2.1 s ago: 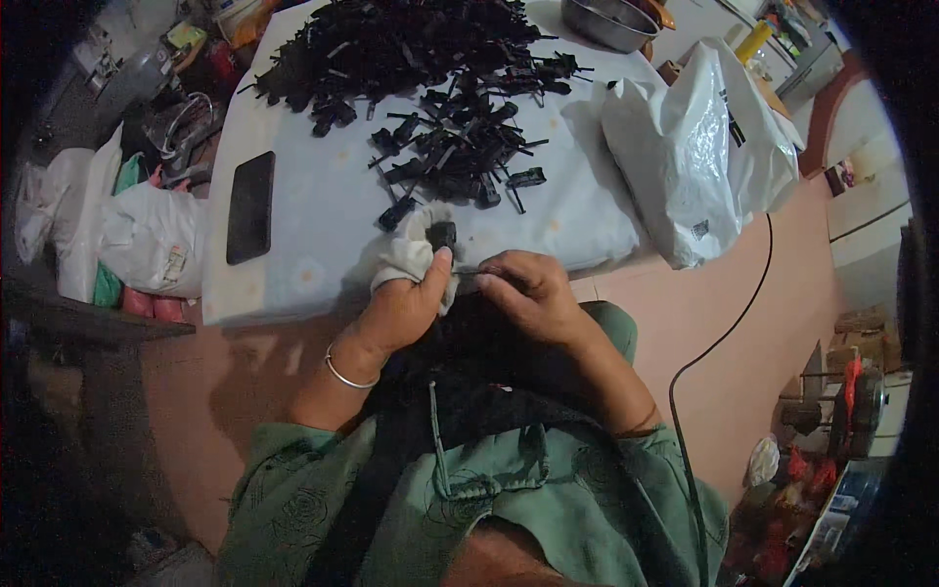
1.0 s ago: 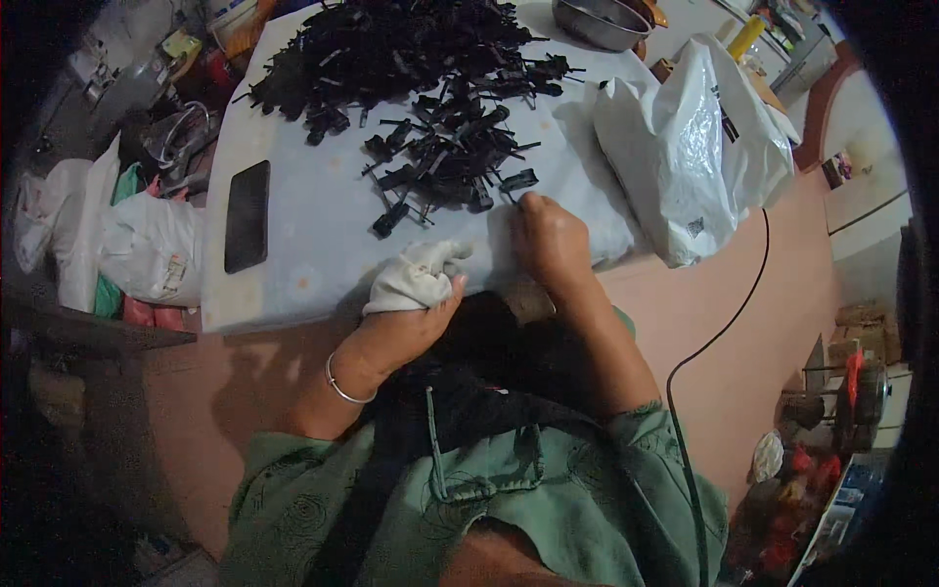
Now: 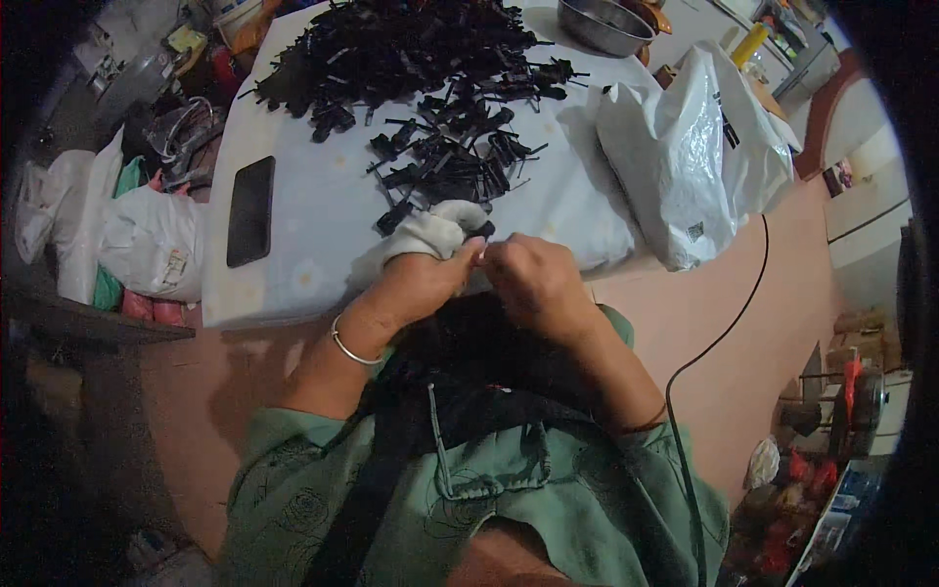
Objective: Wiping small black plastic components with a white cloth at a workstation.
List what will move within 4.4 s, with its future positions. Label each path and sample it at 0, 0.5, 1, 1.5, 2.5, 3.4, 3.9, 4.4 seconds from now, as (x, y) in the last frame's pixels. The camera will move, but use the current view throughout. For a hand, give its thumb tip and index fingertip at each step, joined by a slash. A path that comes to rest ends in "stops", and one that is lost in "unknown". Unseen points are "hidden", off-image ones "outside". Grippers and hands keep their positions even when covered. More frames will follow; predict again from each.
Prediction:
white cloth: (431, 233) (424, 272) (429, 291) (415, 299) (418, 287) (417, 295) (406, 271) (412, 278)
small black plastic component: (481, 232) (470, 251) (467, 268) (452, 277) (448, 275) hidden hidden hidden
small black plastic component: hidden hidden (442, 235) (442, 235) (442, 235) (500, 259) (459, 257) (458, 267)
left hand: (476, 237)/(477, 220) (468, 267)/(472, 241) (460, 282)/(464, 260) (456, 289)/(458, 267) (450, 290)/(458, 263) (458, 306)/(476, 280) (464, 266)/(458, 248) (457, 286)/(457, 261)
right hand: (490, 270)/(493, 262) (474, 262)/(475, 280) (465, 265)/(459, 289) (463, 274)/(461, 298) (458, 281)/(471, 297) (499, 262)/(507, 268) (450, 307)/(473, 292) (470, 275)/(479, 288)

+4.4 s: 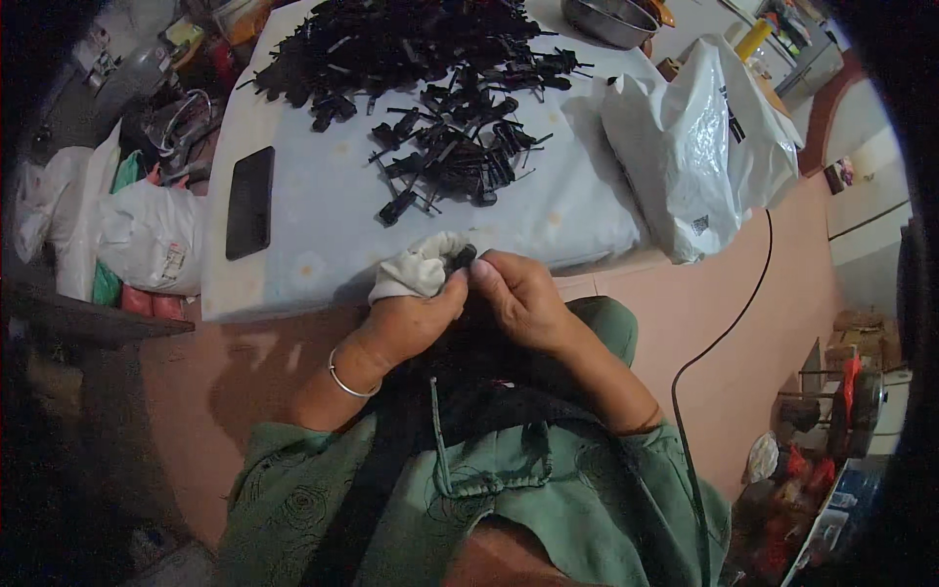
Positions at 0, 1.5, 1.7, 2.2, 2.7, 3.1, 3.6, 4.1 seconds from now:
white cloth: (415, 270) (434, 290) (369, 261) (385, 250) (397, 265) (411, 271) (419, 288) (402, 276)
small black plastic component: (396, 207) (396, 207) (396, 207) (438, 233) (456, 244) (466, 256) (463, 267) (445, 258)
left hand: (461, 278)/(461, 252) (477, 295)/(466, 283) (431, 260)/(425, 225) (415, 235)/(413, 225) (453, 261)/(444, 235) (458, 265)/(459, 254) (461, 281)/(465, 261) (448, 275)/(447, 256)
right hand: (474, 266)/(483, 280) (468, 274)/(473, 297) (496, 255)/(505, 276) (464, 261)/(474, 244) (452, 294)/(469, 311) (453, 296)/(481, 289) (465, 275)/(471, 288) (482, 268)/(474, 290)

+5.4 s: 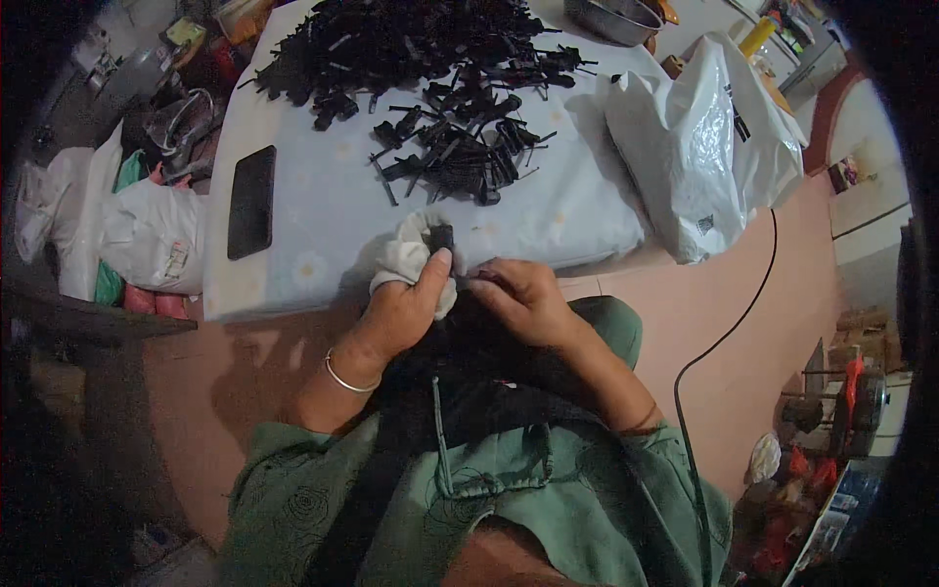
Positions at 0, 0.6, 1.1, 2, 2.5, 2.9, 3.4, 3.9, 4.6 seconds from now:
white cloth: (405, 255) (428, 274) (429, 282) (410, 250) (429, 293) (424, 289) (413, 273) (403, 259) (415, 271)
small black plastic component: (442, 241) (465, 269) (463, 266) hidden hidden hidden hidden hidden hidden
small black plastic component: hidden hidden hidden (520, 199) (465, 270) (469, 275) (462, 257) (443, 247) (451, 262)
left hand: (447, 255)/(448, 236) (461, 292)/(471, 254) (467, 289)/(466, 281) (426, 235)/(443, 236) (436, 241)/(470, 258) (450, 273)/(473, 273) (464, 279)/(469, 262) (450, 263)/(448, 234) (455, 281)/(463, 257)
right hand: (474, 286)/(476, 279) (472, 277)/(488, 279) (466, 273)/(473, 294) (511, 212)/(519, 188) (493, 285)/(480, 262) (484, 308)/(477, 289) (477, 263)/(491, 278) (471, 268)/(469, 268) (466, 278)/(479, 287)

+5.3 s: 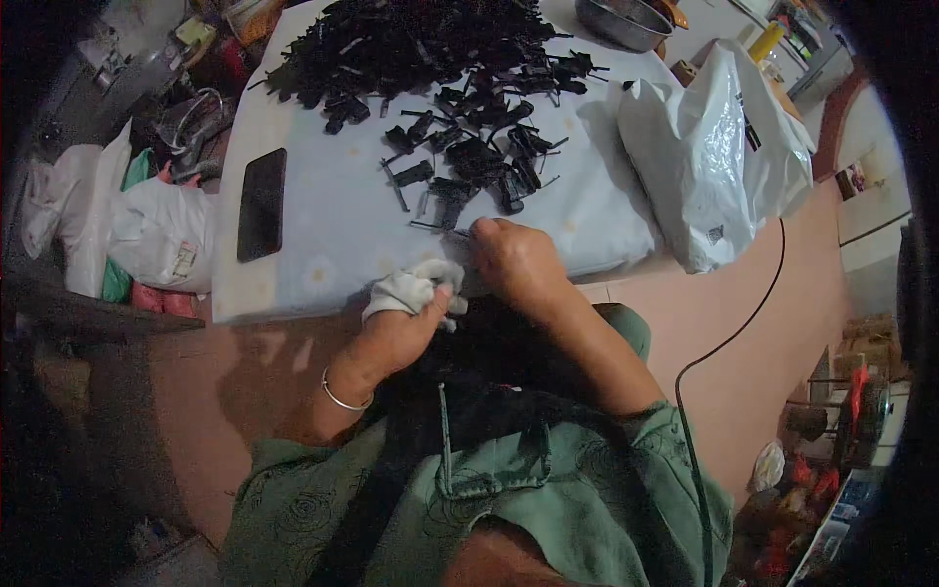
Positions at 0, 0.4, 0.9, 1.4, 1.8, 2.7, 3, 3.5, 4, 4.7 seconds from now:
white cloth: (411, 289) (405, 270) (415, 282) (419, 294) (427, 294) (432, 288) (433, 292) (435, 294) (440, 296) (423, 281)
small black plastic component: (448, 208) (441, 254) (464, 264) (463, 270) (465, 268) (470, 282) (468, 279) hidden hidden hidden
small black plastic component: (508, 192) (508, 192) (508, 192) (508, 192) (508, 192) (508, 192) (508, 192) (508, 192) (480, 264) (474, 264)
left hand: (449, 288)/(456, 278) (428, 262)/(434, 254) (464, 283)/(463, 264) (461, 290)/(462, 264) (463, 285)/(462, 260) (467, 300)/(477, 275) (467, 299)/(472, 274) (486, 304)/(487, 276) (459, 257)/(475, 259) (473, 282)/(473, 272)
right hand: (476, 249)/(486, 236) (467, 299)/(479, 285) (465, 281)/(475, 289) (466, 277)/(465, 300) (467, 266)/(464, 293) (478, 289)/(493, 291) (475, 291)/(488, 304) (511, 229)/(531, 232) (503, 273)/(499, 240) (484, 278)/(496, 284)

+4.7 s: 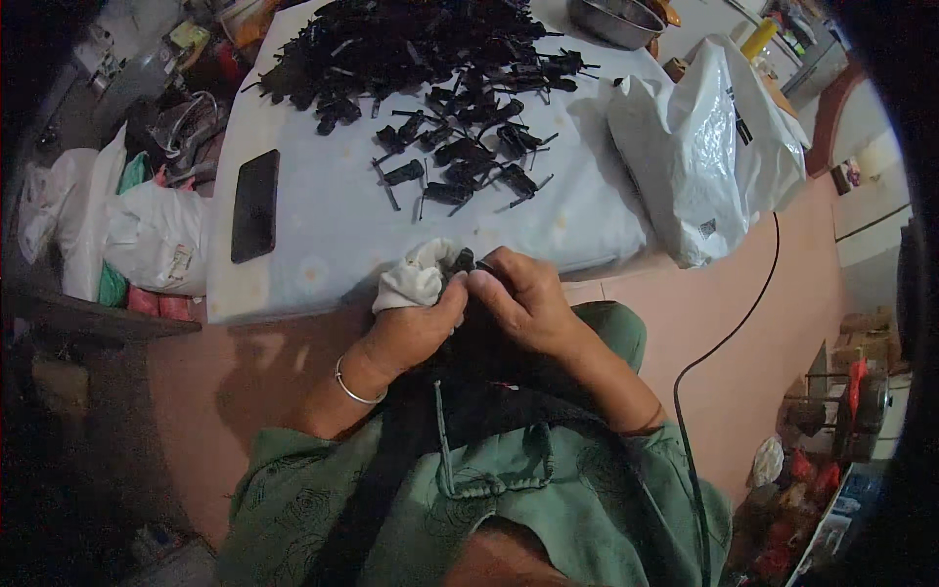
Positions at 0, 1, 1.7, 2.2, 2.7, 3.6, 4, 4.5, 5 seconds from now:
white cloth: (414, 279) (415, 280) (437, 296) (419, 281) (423, 271) (404, 258) (418, 274) (433, 288) (421, 298)
small black plastic component: (518, 181) (518, 181) (518, 181) (517, 190) (482, 262) (440, 243) (459, 262) (461, 270) (443, 277)
left hand: (464, 280)/(464, 269) (455, 279)/(458, 256) (480, 301)/(478, 287) (476, 271)/(475, 246) (472, 283)/(469, 251) (450, 259)/(446, 239) (456, 278)/(459, 246) (463, 295)/(464, 261) (460, 308)/(461, 288)
right hand: (475, 275)/(488, 281) (476, 283)/(481, 278) (481, 277)/(490, 293) (543, 225)/(540, 208) (484, 274)/(497, 273) (477, 273)/(477, 277) (474, 278)/(475, 280) (467, 278)/(473, 300) (461, 278)/(472, 297)

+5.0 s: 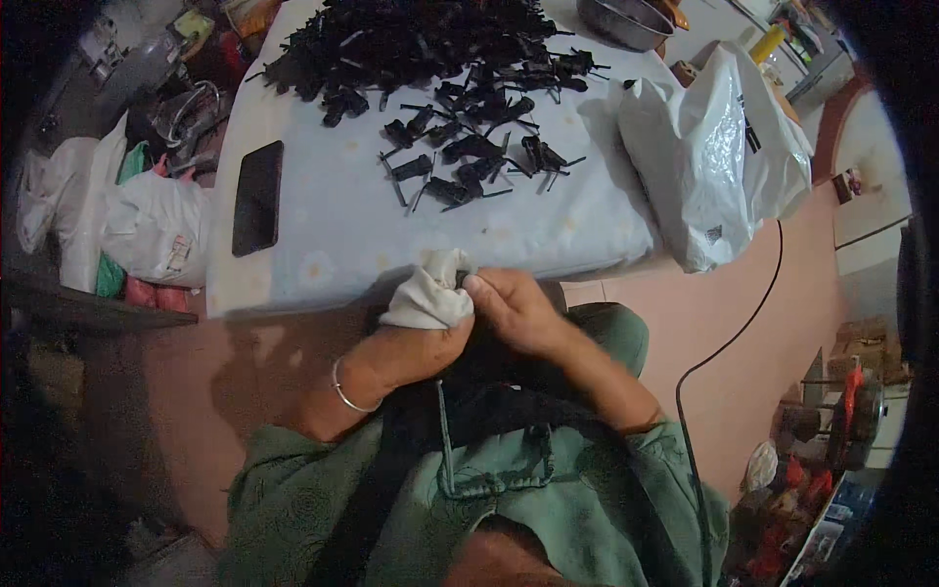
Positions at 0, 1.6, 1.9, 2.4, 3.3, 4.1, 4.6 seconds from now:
white cloth: (428, 296) (418, 281) (424, 285) (406, 252) (432, 285) (411, 254) (425, 281)
small black plastic component: (446, 192) (468, 262) (468, 264) (437, 237) (467, 267) hidden hidden
small black plastic component: (469, 181) (469, 181) (469, 181) (469, 181) (469, 181) (459, 239) (473, 257)
left hand: (468, 308)/(469, 287) (468, 278)/(465, 262) (469, 277)/(469, 259) (439, 251)/(445, 221) (471, 290)/(475, 269) (450, 245)/(455, 236) (469, 275)/(468, 252)
right hand: (470, 277)/(479, 297) (469, 271)/(482, 283) (476, 264)/(473, 283) (485, 289)/(489, 274) (473, 268)/(482, 287) (478, 287)/(489, 274) (475, 268)/(482, 280)

